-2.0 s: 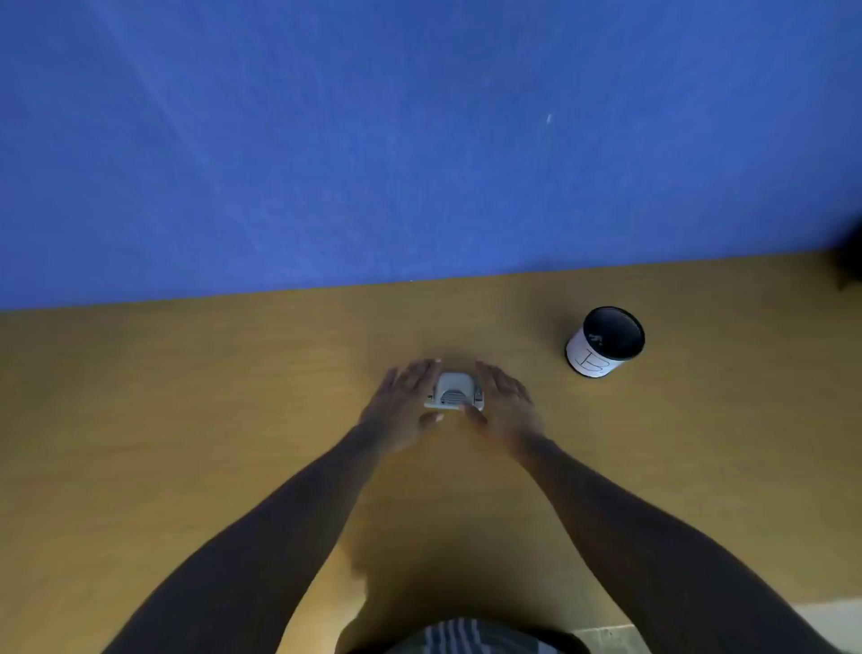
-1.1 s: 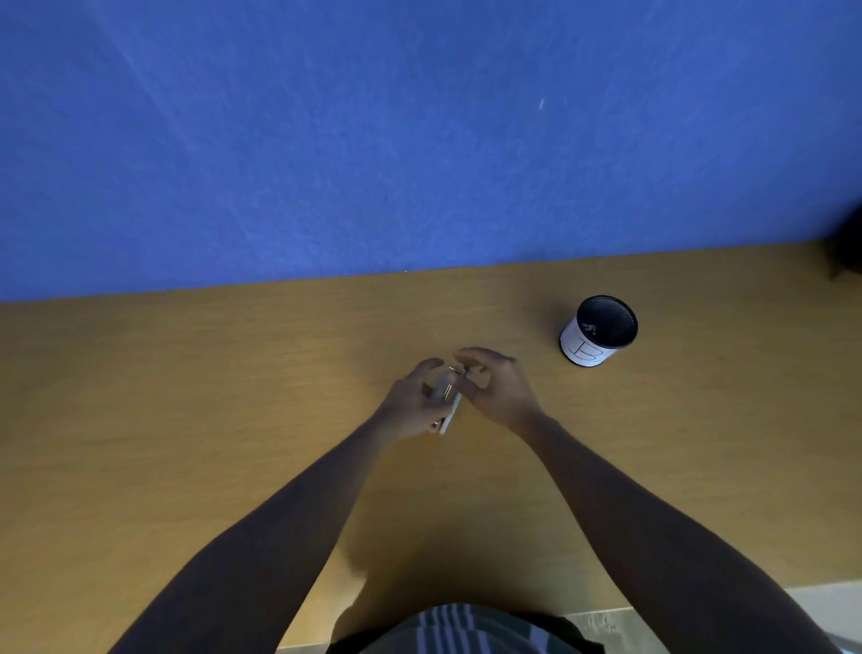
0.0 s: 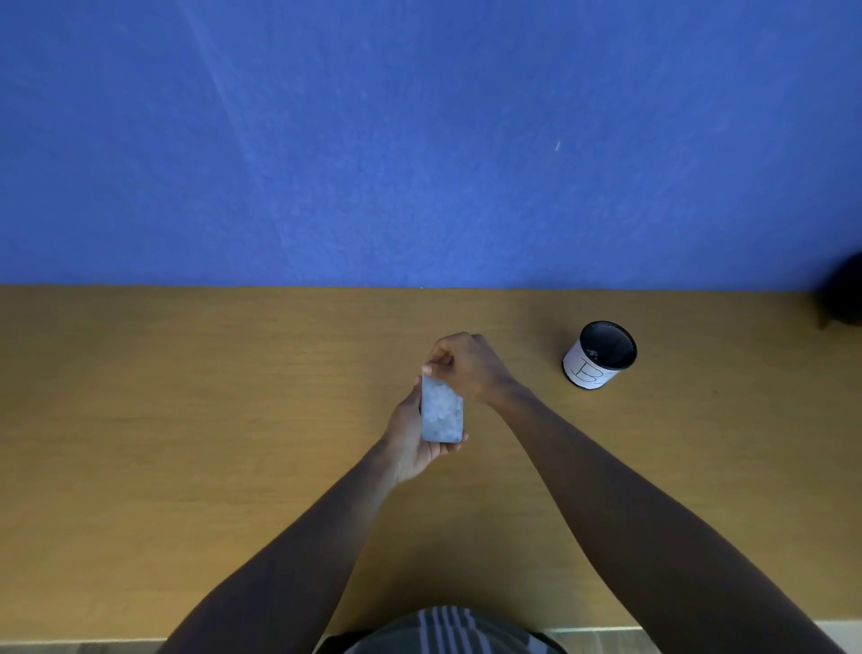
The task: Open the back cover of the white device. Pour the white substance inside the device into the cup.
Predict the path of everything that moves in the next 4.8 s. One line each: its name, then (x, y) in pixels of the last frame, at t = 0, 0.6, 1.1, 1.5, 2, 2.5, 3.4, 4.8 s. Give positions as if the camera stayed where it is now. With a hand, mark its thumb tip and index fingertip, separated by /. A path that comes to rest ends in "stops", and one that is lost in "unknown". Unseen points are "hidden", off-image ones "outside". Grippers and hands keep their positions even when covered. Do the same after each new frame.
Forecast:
white-grey hole punch: (442, 410) (441, 410) (436, 403) (432, 394) (418, 390) (419, 395) (420, 400) (382, 342)
translucent plastic cover: (442, 410) (442, 410) (436, 405) (442, 402) (479, 448) (509, 417) stops
black cup with white label: (599, 355) (599, 355) (599, 355) (599, 355) (599, 355) (599, 355) (600, 355) (415, 388)
left hand: (426, 377)/(463, 400) (428, 374)/(465, 393) (427, 376)/(457, 392) (421, 370)/(451, 379) (407, 375)/(439, 389) (404, 377)/(439, 392) (407, 375)/(440, 389) (357, 320)/(383, 324)
right hand: (425, 366)/(431, 367) (420, 363)/(428, 365) (416, 358)/(422, 358) (433, 370)/(438, 364) (493, 456)/(500, 449) (501, 452)/(504, 452) (588, 373)/(608, 362) (424, 407)/(418, 396)

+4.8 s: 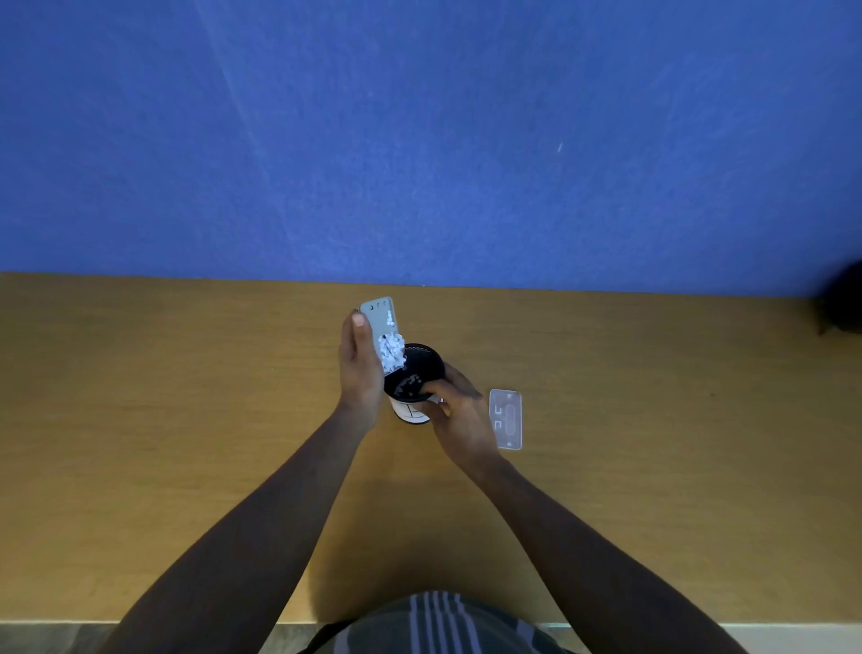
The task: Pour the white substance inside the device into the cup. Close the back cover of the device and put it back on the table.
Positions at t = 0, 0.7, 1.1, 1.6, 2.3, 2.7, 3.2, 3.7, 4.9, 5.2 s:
white-grey hole punch: (384, 336) (436, 352) (451, 356) (446, 355) (413, 346) (415, 357) (413, 364) (416, 382) stops
translucent plastic cover: (506, 419) (506, 419) (506, 419) (506, 419) (506, 419) (506, 419) (506, 419) (506, 417) (418, 379) (420, 375)
black cup with white label: (415, 383) (425, 392) (433, 393) (430, 393) (519, 361) (562, 366) stops
left hand: (360, 314)/(384, 319) (452, 359)/(441, 329) (468, 371)/(454, 332) (461, 364)/(447, 330) (391, 313)/(429, 328) (394, 324)/(431, 338) (393, 332)/(428, 344) (395, 353)/(430, 363) (394, 358)/(437, 374) (393, 350)/(439, 370)
right hand: (423, 401)/(418, 390) (430, 401)/(428, 389) (439, 398)/(438, 385) (435, 398)/(432, 386) (521, 383)/(527, 373) (558, 385)/(567, 379) (554, 391)/(602, 385) (490, 444)/(528, 428) (423, 416)/(425, 380) (419, 419)/(424, 383)

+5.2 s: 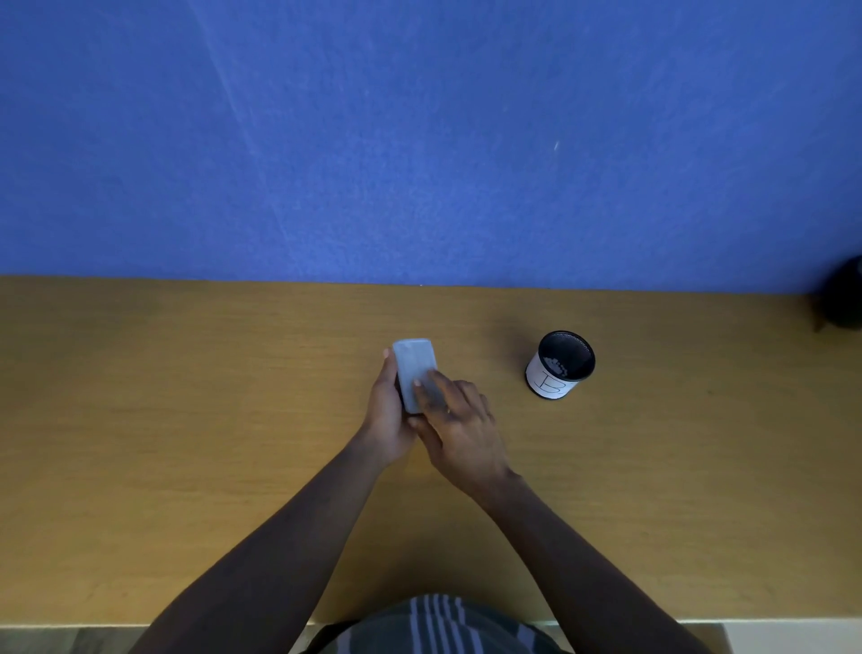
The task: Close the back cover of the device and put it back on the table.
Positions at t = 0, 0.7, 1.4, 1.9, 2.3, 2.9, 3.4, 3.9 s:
white-grey hole punch: (416, 375) (433, 369) (446, 364) (446, 370) (435, 393) stops
translucent plastic cover: (418, 373) (435, 368) hidden hidden hidden hidden hidden hidden
left hand: (391, 349)/(437, 369) (417, 344)/(449, 367) (408, 361)/(411, 360) (417, 370)/(419, 366) (413, 362)/(422, 366) (419, 367)/(434, 386) (425, 375)/(424, 382) (430, 372)/(426, 380)
right hand: (417, 417)/(422, 382) (454, 405)/(436, 376) (473, 367)/(454, 355) (473, 375)/(456, 365) (463, 373)/(439, 389) (464, 368)/(456, 375) (457, 374)/(459, 384) (456, 377)/(458, 387)

